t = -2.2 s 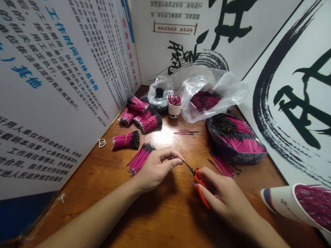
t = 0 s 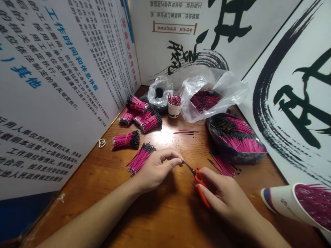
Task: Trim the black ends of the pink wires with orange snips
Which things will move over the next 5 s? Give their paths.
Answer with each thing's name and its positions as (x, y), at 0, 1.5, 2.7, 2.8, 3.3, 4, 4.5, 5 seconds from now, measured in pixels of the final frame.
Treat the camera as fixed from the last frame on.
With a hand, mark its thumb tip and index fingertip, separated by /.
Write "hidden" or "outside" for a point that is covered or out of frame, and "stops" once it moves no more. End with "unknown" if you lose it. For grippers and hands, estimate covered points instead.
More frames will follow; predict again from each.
orange-handled snips: (199, 182) (200, 178) (216, 162) (215, 162) (209, 163) (198, 180) (196, 179) (196, 176)
pink wire with black tip: hidden hidden hidden hidden (206, 162) (192, 179) (174, 158) (177, 158)
left hand: (182, 160)/(184, 165) (178, 157)/(178, 162) (177, 165)/(168, 173) (177, 167)/(168, 174) (179, 174)/(171, 180) (191, 180)/(187, 183) (180, 164)/(175, 165) (180, 162)/(180, 161)
right hand: (198, 185)/(204, 191) (199, 181)/(200, 183) (219, 167)/(222, 166) (218, 168)/(220, 166) (212, 168)/(215, 166) (195, 186)/(193, 181) (192, 182)/(197, 185) (194, 181)/(194, 178)

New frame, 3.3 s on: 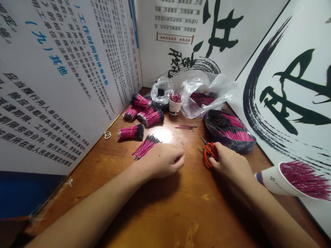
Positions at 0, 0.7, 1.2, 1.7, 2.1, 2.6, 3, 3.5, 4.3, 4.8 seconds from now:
orange-handled snips: (208, 152) (200, 162) stops
pink wire with black tip: (205, 151) (194, 160) (179, 142) (181, 141) stops
left hand: (182, 157)/(175, 164) (194, 159)/(191, 163) (184, 146)/(180, 148) (184, 143)/(184, 144) (185, 144)/(185, 145) stops
right hand: (211, 156)/(213, 155) (197, 167)/(195, 163) (195, 164)/(198, 167) (197, 162)/(196, 161) (196, 162)/(194, 159) (198, 163)/(196, 163) (197, 163)/(195, 165) (197, 162)/(196, 165) (199, 162)/(201, 168) (197, 163)/(199, 168)

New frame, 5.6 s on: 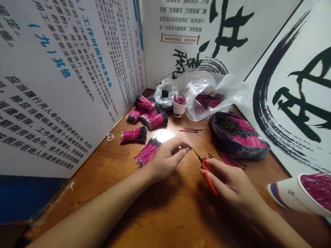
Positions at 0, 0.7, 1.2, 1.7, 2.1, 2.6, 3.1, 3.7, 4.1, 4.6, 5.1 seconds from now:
orange-handled snips: (205, 168) (206, 168) (204, 168) (205, 169) (205, 169) (204, 166) (221, 157) (220, 158) (220, 158) (218, 159) (217, 158)
pink wire with black tip: (188, 147) (187, 146) (188, 147) (188, 147) (188, 147) (178, 142) (160, 146) hidden hidden hidden hidden
left hand: (189, 149)/(192, 151) (190, 149)/(191, 152) (191, 150)/(191, 152) (191, 150)/(191, 152) (191, 150)/(191, 151) (180, 144)/(179, 148) (159, 144)/(156, 148) (174, 147)/(170, 152) (176, 149)/(171, 155) (177, 152)/(172, 157) (178, 152)/(173, 158)
right hand: (202, 171)/(205, 176) (203, 171)/(206, 177) (202, 172)/(203, 176) (202, 172)/(202, 176) (203, 171)/(202, 175) (202, 171)/(204, 175) (222, 163)/(225, 164) (222, 162)/(225, 164) (222, 162)/(224, 162) stops

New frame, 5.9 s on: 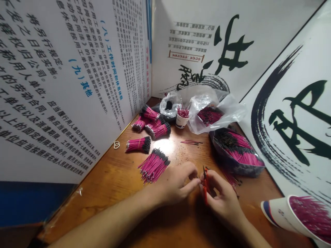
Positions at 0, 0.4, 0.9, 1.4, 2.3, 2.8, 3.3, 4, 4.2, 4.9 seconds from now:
orange-handled snips: (205, 185) (201, 164) (205, 173) (199, 178) stops
pink wire with black tip: (200, 180) (187, 164) (182, 157) stops
left hand: (199, 181)/(197, 182) (191, 166)/(189, 169) (183, 156)/(185, 161) (184, 158)/(186, 160) stops
right hand: (200, 187)/(201, 186) (199, 168)/(199, 165) (204, 175)/(203, 171) (198, 182)/(197, 175) (199, 183)/(197, 178) stops

